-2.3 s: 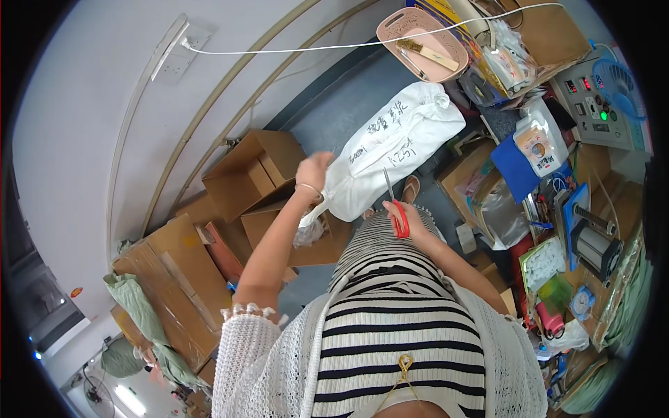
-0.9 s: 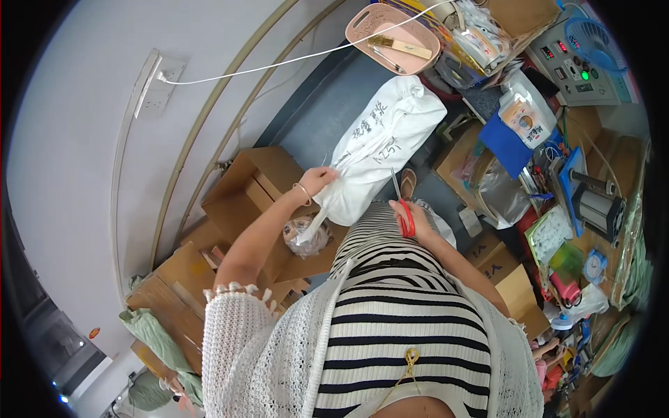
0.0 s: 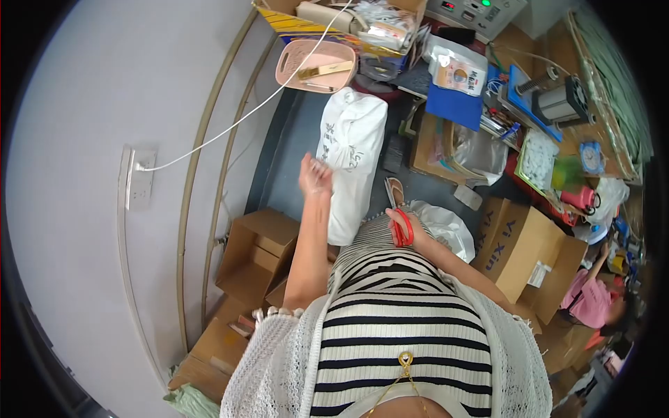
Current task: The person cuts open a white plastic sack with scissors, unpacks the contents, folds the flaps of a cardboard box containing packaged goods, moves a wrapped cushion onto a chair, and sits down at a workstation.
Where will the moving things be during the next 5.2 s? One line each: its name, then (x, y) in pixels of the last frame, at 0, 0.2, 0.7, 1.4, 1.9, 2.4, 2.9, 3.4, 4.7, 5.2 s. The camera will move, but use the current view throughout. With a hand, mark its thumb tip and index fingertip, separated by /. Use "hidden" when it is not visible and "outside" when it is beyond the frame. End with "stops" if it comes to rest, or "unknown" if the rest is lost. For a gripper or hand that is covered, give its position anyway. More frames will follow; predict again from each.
red-handled scissors: (399, 216) (403, 214) (373, 202) (405, 196) (420, 186) (408, 185) (415, 176) (349, 73) (334, 78) (334, 78)
white tie string: (322, 167) (318, 178) (315, 186) (314, 166) (331, 121) (250, 68) (306, 158) (345, 222) (354, 168) (373, 160)
left hand: (305, 153)/(308, 170) (303, 159)/(304, 181) (301, 163)/(300, 187) (344, 141)/(337, 144) (340, 122)/(342, 129) (224, 57)/(235, 70) (293, 148)/(301, 170) (324, 202)/(336, 218) (369, 140)/(363, 134) (406, 156)/(379, 138)
right hand: (390, 210)/(393, 226) (396, 207)/(396, 224) (368, 191)/(373, 213) (404, 183)/(408, 206) (425, 169)/(424, 191) (407, 172)/(412, 192) (424, 184)/(429, 179) (355, 68)/(356, 64) (367, 128)/(347, 146) (381, 134)/(378, 145)

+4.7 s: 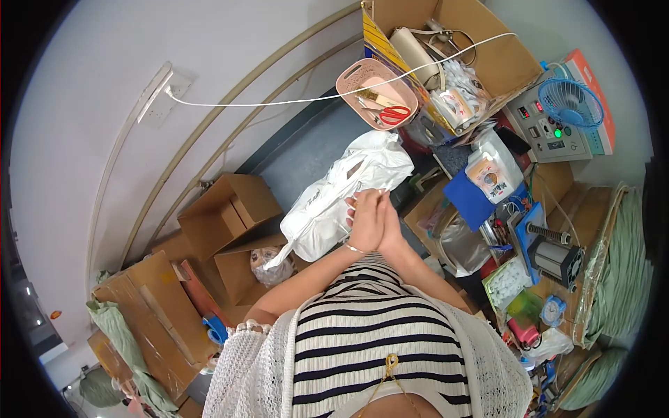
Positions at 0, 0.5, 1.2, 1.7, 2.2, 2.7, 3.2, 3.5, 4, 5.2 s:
white sack of pouches with handwriting: (343, 193) (343, 193) (343, 193) (350, 195) (355, 199) (359, 192) (360, 190) (360, 192) (362, 189) (364, 182)
white tie string: (353, 217) (373, 220) (381, 220) (400, 185) (435, 219) (429, 195) (423, 191) (420, 189) hidden (420, 143)
left hand: (380, 203)/(379, 194) (400, 240)/(389, 209) (370, 265)/(379, 244) (335, 183)/(338, 175) (325, 173)/(325, 166) (362, 156)/(366, 135) (370, 145)/(368, 129) (370, 129)/(367, 126) (373, 133)/(370, 131) (373, 128)/(374, 126)
right hand: (385, 192)/(359, 195) (393, 199)/(385, 208) (391, 188)/(391, 197) (369, 185)/(366, 175) (409, 215)/(410, 212) (407, 182)/(411, 174) (419, 158)/(417, 160) (413, 159)/(409, 160) (412, 155)/(410, 157) (401, 148)/(401, 142)

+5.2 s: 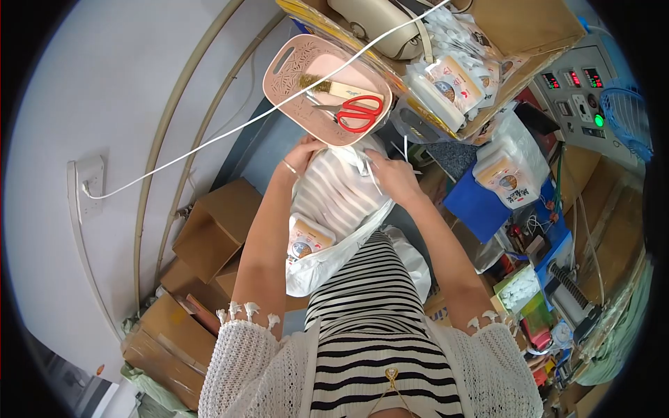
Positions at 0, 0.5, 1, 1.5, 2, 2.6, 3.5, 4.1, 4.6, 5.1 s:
white sack of pouches with handwriting: (334, 212) (333, 210) (337, 212) (339, 209) (342, 223) (322, 233) (343, 242) stops
white tie string: (402, 153) (389, 129) (403, 171) (414, 215) (422, 255) (330, 304) (338, 315) (384, 367) (412, 370) (421, 382)
left hand: (329, 142)/(332, 135) (334, 144)/(331, 136) (335, 133)/(330, 123) (299, 181)/(300, 174) (271, 259)/(266, 244) (264, 274)/(261, 257) (257, 289)/(248, 278) (382, 363)/(382, 370) (410, 361)/(406, 363) (417, 374)/(411, 372)
right hand: (374, 165)/(374, 155) (370, 141)/(370, 138) (381, 145)/(381, 145) (388, 148)/(387, 148) (402, 239)/(403, 233) (302, 301)/(303, 292) (335, 325)/(334, 320) (384, 373)/(386, 369) (396, 384)/(409, 381) (401, 398)/(416, 394)

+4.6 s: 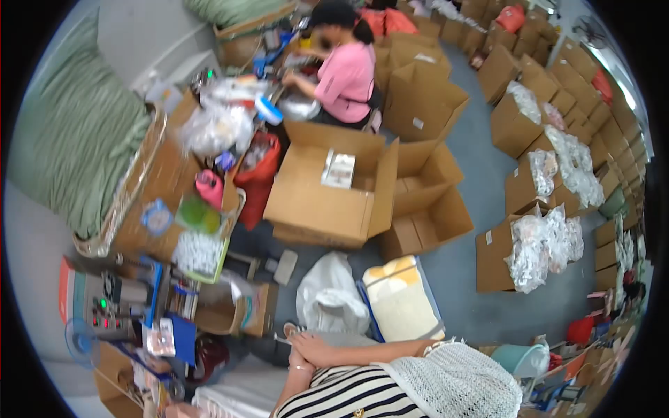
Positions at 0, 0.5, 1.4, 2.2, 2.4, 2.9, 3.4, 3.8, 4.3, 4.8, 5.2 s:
white tie string: (284, 339) (288, 321) hidden (346, 180) (341, 176) (327, 257) (322, 256) (318, 255) (296, 194) hidden hidden
large cardboard box of packaged goods: (332, 188) (332, 188) (332, 188) (331, 193) (329, 185) (331, 206) (334, 218) (333, 217) (330, 206) (331, 192) (332, 202)
left hand: (290, 335)/(302, 331) (311, 306)/(318, 309) (305, 294)/(321, 306) (286, 235)/(289, 239) (282, 219)/(281, 224) (278, 258)/(279, 262) (283, 226)/(295, 231) (280, 231)/(289, 238) (284, 219)/(275, 229) (282, 226)/(264, 222) (271, 228)/(258, 226)
right hand: (301, 351)/(291, 339) (316, 333)/(298, 322) (316, 313)/(315, 309) (348, 181)/(349, 182) (346, 183)/(346, 183) (327, 260)/(329, 262) (334, 251)/(335, 252) (318, 257)/(318, 260) (299, 188)/(298, 193) (247, 155)/(248, 153) (276, 191)/(278, 192)

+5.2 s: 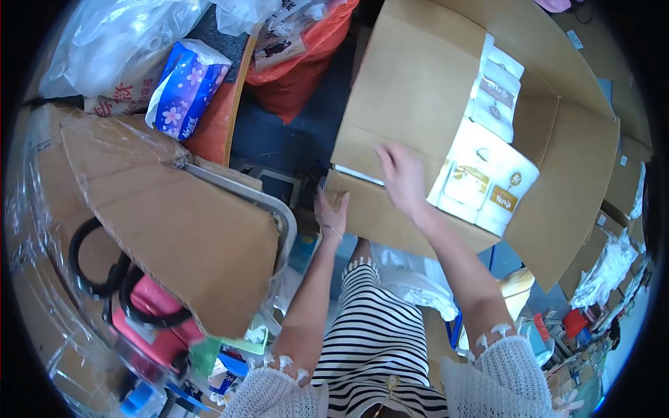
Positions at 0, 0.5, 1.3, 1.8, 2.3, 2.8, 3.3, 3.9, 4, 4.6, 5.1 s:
large cardboard box of packaged goods: (465, 136) (474, 181) (487, 142) (475, 131) (480, 169) (451, 167) (449, 147) (442, 152) (439, 152) (431, 164) (431, 164)
plain white woven sack: (413, 278) (413, 278) (413, 278) (413, 278) (413, 278) (413, 278) (413, 278) (413, 278) (413, 278) (432, 284) (421, 297)
left hand: (345, 196)/(315, 185) (334, 249)/(313, 226) (426, 172)/(421, 136) unknown
right hand: (380, 152)/(382, 149) (435, 323)/(448, 304) (526, 185)/(531, 170) (515, 162)/(521, 151) (503, 291)/(510, 287) (432, 314)/(442, 303) (446, 230)/(444, 228) (452, 222)/(450, 215) (451, 224)/(449, 218) (441, 291)/(447, 284) (437, 294)/(454, 282)

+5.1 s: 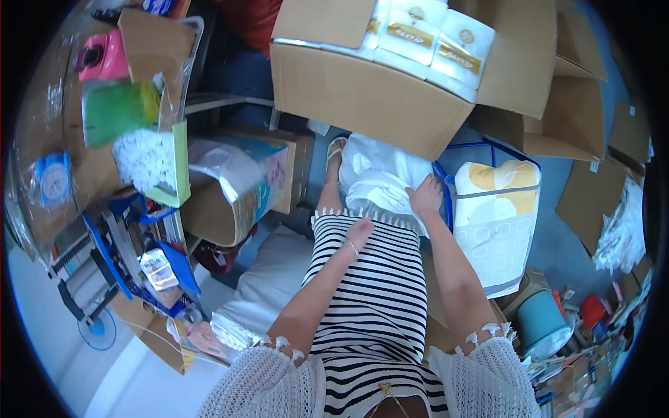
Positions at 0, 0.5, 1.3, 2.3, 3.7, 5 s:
plain white woven sack: (384, 183) (356, 185) (323, 183) (365, 157) (282, 206) hidden
left hand: (373, 226)/(371, 219) (353, 203)/(342, 206) (349, 181)/(357, 181) (343, 171)/(341, 168) (283, 246)/(292, 235) (224, 25)/(253, 10)
right hand: (409, 189)/(431, 176) (392, 200)/(399, 199) (348, 240)/(379, 209) (395, 167)/(402, 158) (386, 255)/(390, 243) (496, 36)/(468, 33)

